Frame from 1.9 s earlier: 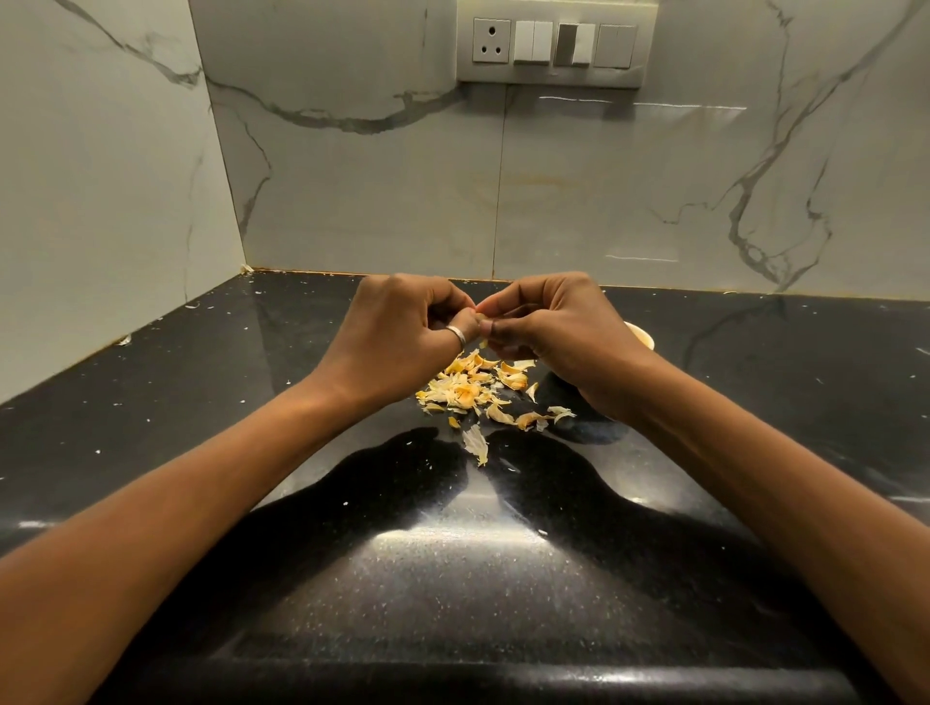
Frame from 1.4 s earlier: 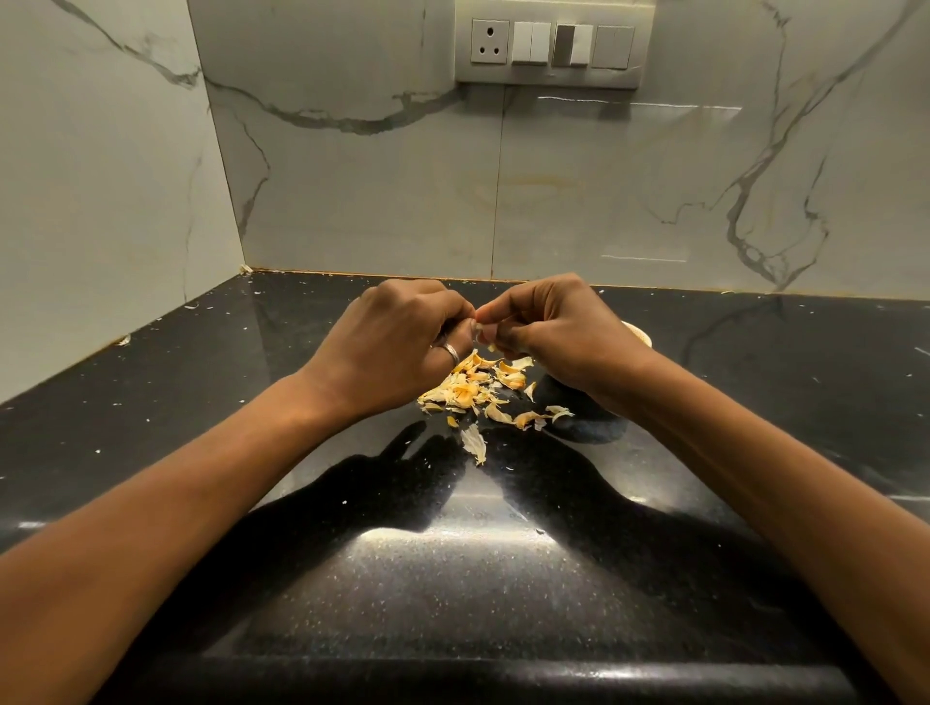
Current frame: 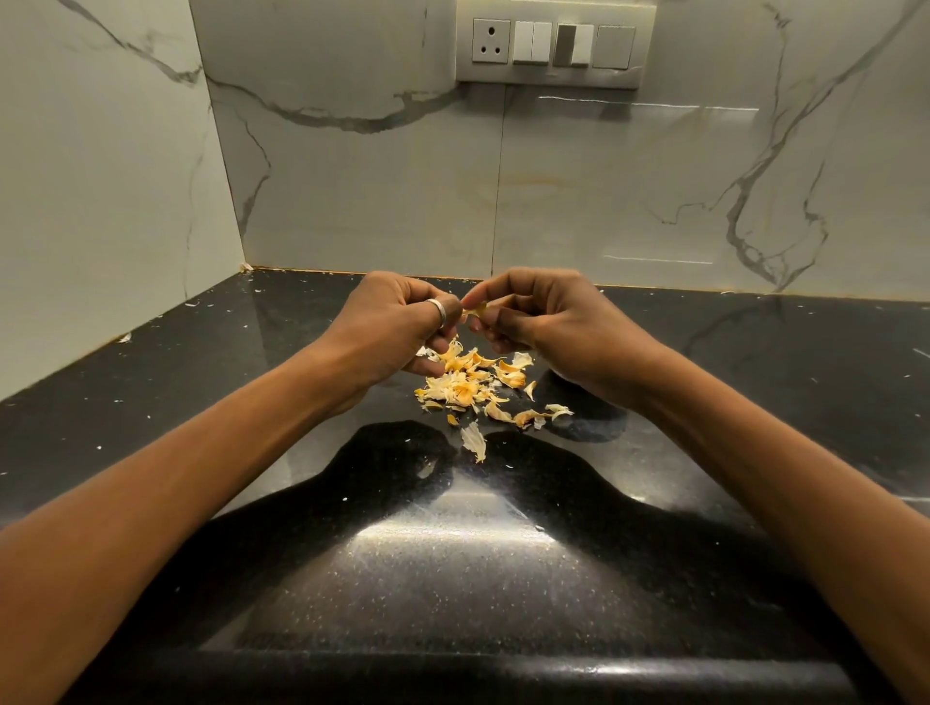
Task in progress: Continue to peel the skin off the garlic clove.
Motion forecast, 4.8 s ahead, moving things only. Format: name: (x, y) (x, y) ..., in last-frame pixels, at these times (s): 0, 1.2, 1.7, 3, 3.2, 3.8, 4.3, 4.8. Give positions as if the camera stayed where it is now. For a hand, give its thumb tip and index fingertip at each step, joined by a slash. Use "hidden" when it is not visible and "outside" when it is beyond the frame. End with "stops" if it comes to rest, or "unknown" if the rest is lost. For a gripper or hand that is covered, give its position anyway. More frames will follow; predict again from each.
small garlic clove: (471, 311) (478, 310) (479, 315) (490, 294) (490, 296) (480, 313) (491, 309) (495, 302)
left hand: (454, 301)/(462, 321) (467, 313)/(472, 312) (468, 317)/(472, 319) (453, 301)/(455, 323) (458, 302)/(459, 331) (474, 315)/(471, 314) (463, 310)/(462, 319) (469, 303)/(466, 321)
right hand: (494, 318)/(469, 308) (485, 319)/(480, 309) (486, 328)/(481, 320) (509, 303)/(499, 291) (507, 305)/(495, 288) (494, 314)/(482, 307) (500, 303)/(486, 297) (506, 295)/(495, 288)

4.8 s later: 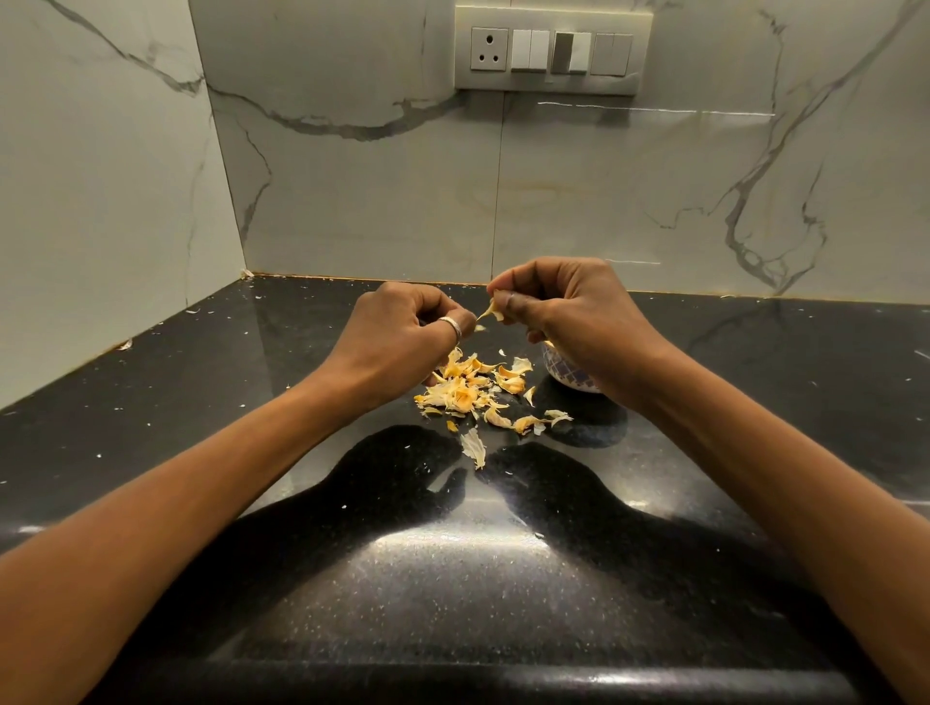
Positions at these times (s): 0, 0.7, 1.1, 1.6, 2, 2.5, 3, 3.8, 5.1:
small garlic clove: (494, 308) (477, 319) (477, 312) (474, 313) (477, 314) (483, 302) (498, 278) (497, 282) (486, 303)
left hand: (468, 309)/(466, 327) (463, 316)/(473, 327) (460, 313)/(472, 322) (459, 311)/(471, 322) (457, 315)/(469, 325) (459, 316)/(469, 331) (461, 326)/(472, 342) (479, 330)/(471, 341) (472, 324)/(479, 313)
right hand: (505, 301)/(494, 294) (491, 313)/(481, 304) (497, 310)/(485, 306) (491, 308)/(474, 318) (486, 318)/(478, 323) (484, 311)/(486, 307) (499, 287)/(496, 289) (501, 289)/(497, 294) (486, 314)/(482, 326)

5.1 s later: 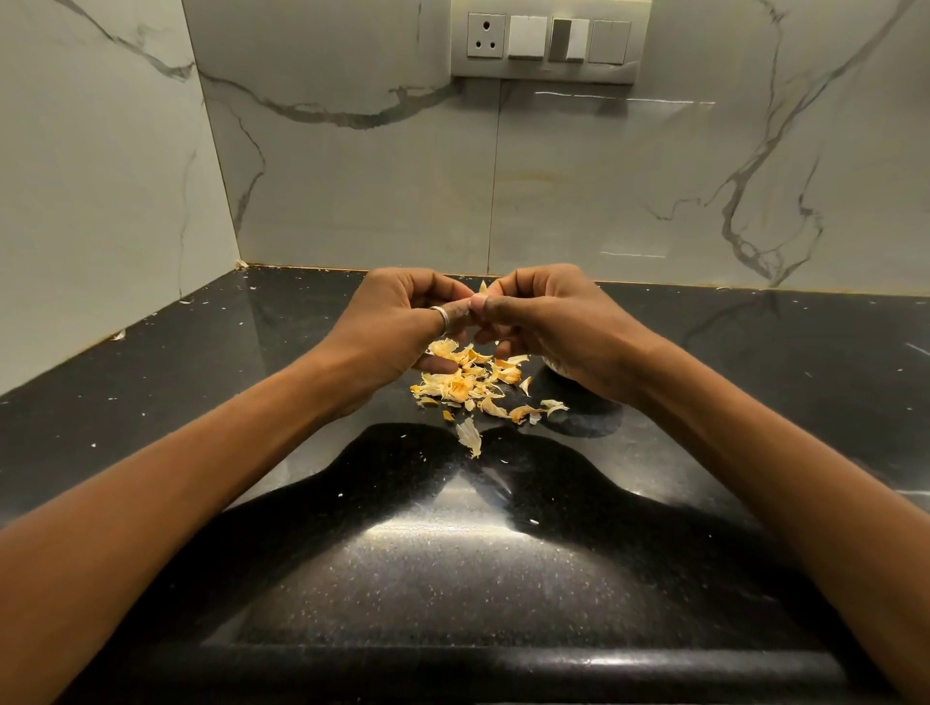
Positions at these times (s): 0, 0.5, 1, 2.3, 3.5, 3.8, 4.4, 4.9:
small garlic clove: (482, 292) (473, 307) (481, 305) (479, 310) (480, 312) (480, 312) (487, 309) (493, 297)
left hand: (469, 314)/(475, 303) (457, 304)/(475, 298) (469, 308)/(472, 302) (474, 306)/(474, 302) (476, 307)/(473, 312) (470, 303)/(466, 311) (449, 287)/(445, 294) (470, 308)/(449, 316)
right hand: (482, 303)/(479, 316) (470, 323)/(469, 329) (486, 319)/(483, 309) (497, 310)/(480, 308) (490, 314)/(482, 301) (490, 316)/(480, 299) (493, 321)/(482, 300) (500, 310)/(492, 297)

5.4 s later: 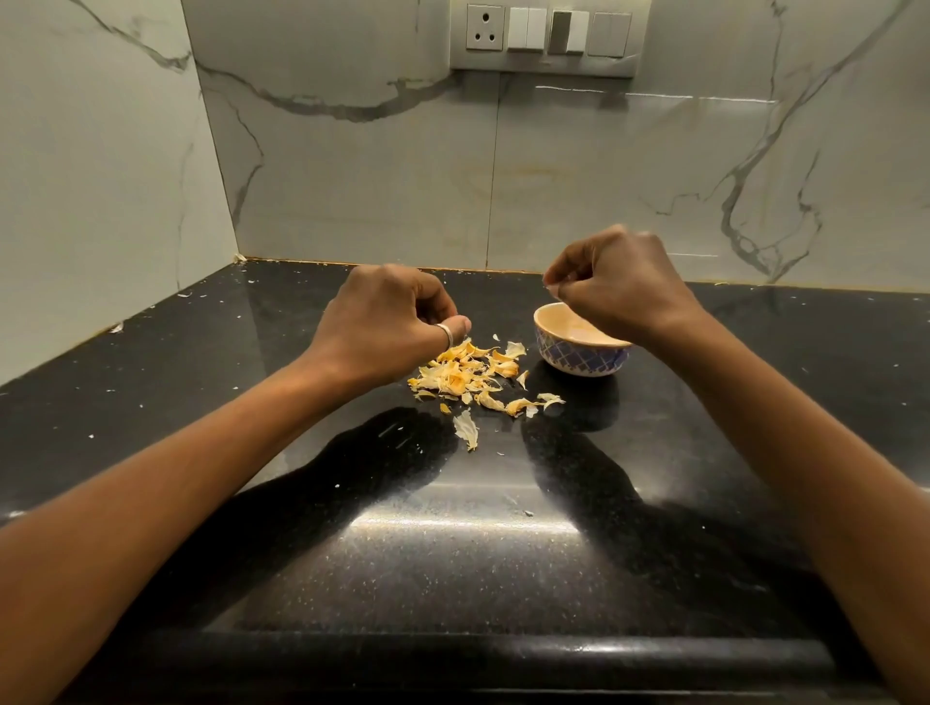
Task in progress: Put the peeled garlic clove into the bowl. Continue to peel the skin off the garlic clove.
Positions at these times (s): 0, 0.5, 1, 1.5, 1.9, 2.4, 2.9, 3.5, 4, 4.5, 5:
left hand: (470, 317)/(454, 325) (448, 321)/(438, 313) (419, 310)/(436, 316) (418, 306)/(439, 316) (456, 315)/(452, 311) (456, 297)/(462, 299) (462, 301)/(464, 304) (450, 300)/(462, 314) (462, 307)/(465, 295) (461, 316)/(458, 298) (459, 324)/(459, 310)
right hand: (560, 275)/(547, 273) (509, 301)/(495, 284) (480, 339)/(461, 335) (478, 318)/(469, 314) (475, 301)/(476, 290) (466, 318)/(472, 305) (469, 316)/(471, 305) (470, 319)/(468, 311) (483, 305)/(471, 295) (479, 301)/(467, 302) (476, 301)/(466, 307)

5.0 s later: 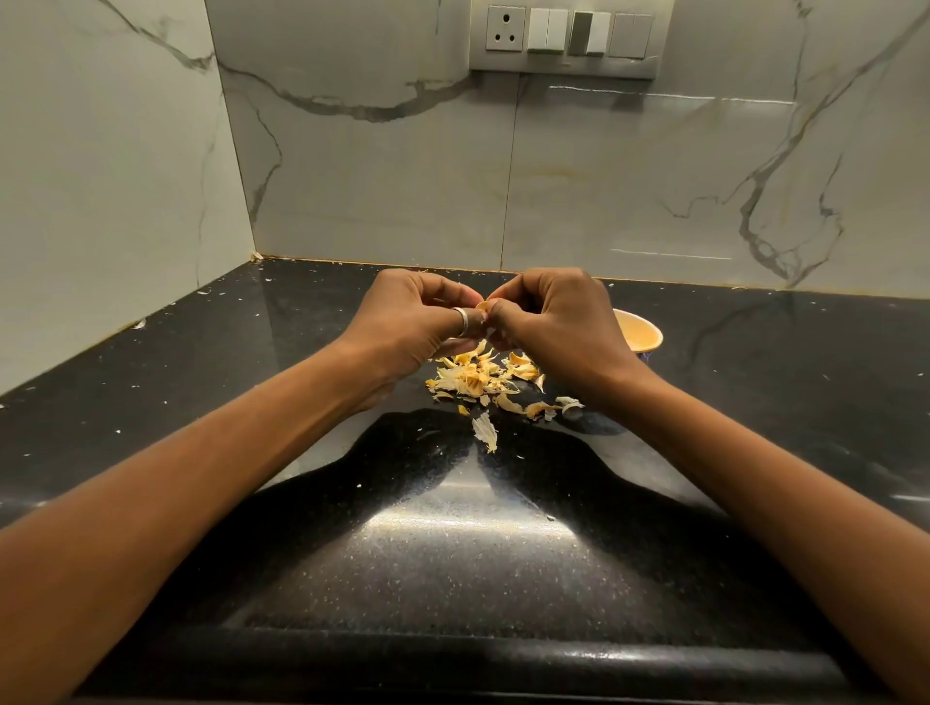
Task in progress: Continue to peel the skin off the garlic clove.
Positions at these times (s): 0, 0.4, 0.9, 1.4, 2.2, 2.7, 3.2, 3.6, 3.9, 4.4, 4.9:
garlic clove with orange skin: (482, 305) (485, 312) (487, 317) (494, 312) (497, 302) (500, 293) (478, 281) (458, 267) (463, 267) (475, 278) (490, 276)
left hand: (478, 326)/(478, 312) (478, 330)/(481, 318) (478, 332)/(484, 322) (483, 331)/(491, 316) (490, 309)/(489, 290) (494, 305)/(496, 278) (470, 285)/(472, 270) (451, 269)/(447, 254) (460, 274)/(458, 257) (467, 281)/(471, 270) (478, 283)/(489, 269)
right hand: (496, 303)/(486, 309) (489, 311)/(485, 316) (489, 310)/(497, 326) (501, 308)/(494, 323) (506, 301)/(496, 318) (508, 293)/(498, 306) (504, 293)/(495, 312) (505, 297)/(499, 318) (506, 309)/(496, 321) (507, 299)/(496, 312) (498, 294)/(493, 278)

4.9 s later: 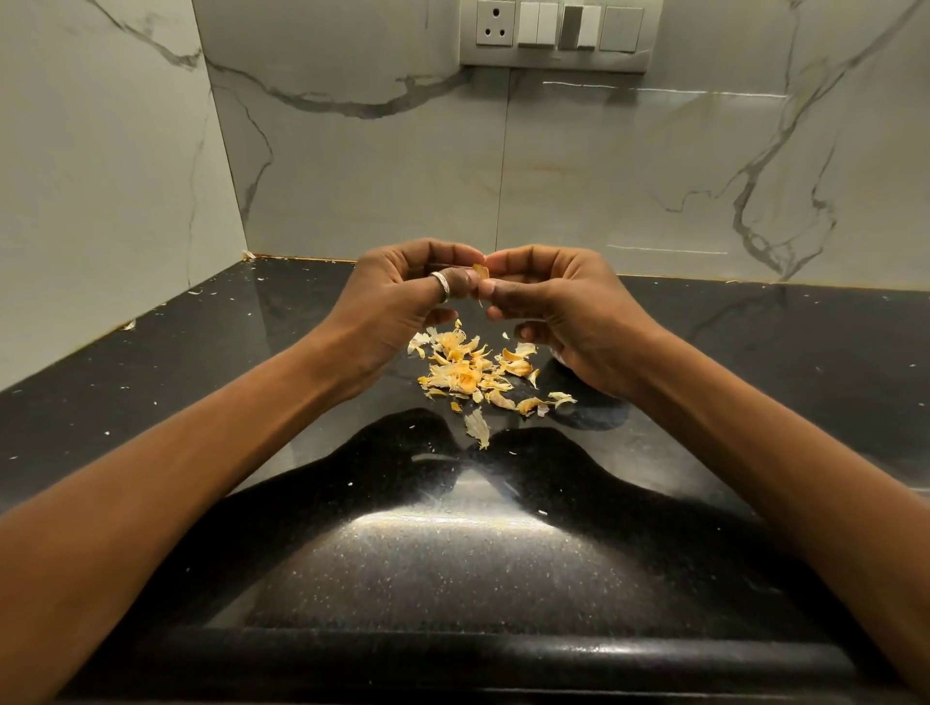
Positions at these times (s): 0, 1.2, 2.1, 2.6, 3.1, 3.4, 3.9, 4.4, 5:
garlic clove with orange skin: (481, 272) (476, 287) (487, 280) (477, 301) (472, 299) (474, 299) (478, 309) (485, 305) (489, 302)
left hand: (469, 279)/(480, 265) (469, 289)/(475, 293) (475, 292)/(474, 291) (480, 305)/(468, 311) (461, 291)/(468, 305) (463, 290)/(473, 305) (469, 306)/(474, 322) (457, 291)/(457, 300) (473, 299)/(470, 296)
right hand: (489, 290)/(484, 274) (488, 306)/(482, 299) (495, 292)/(492, 285) (486, 302)/(483, 305) (489, 296)/(477, 295) (488, 297)/(478, 298) (491, 315)/(480, 303) (500, 314)/(484, 295) (504, 305)/(490, 288)

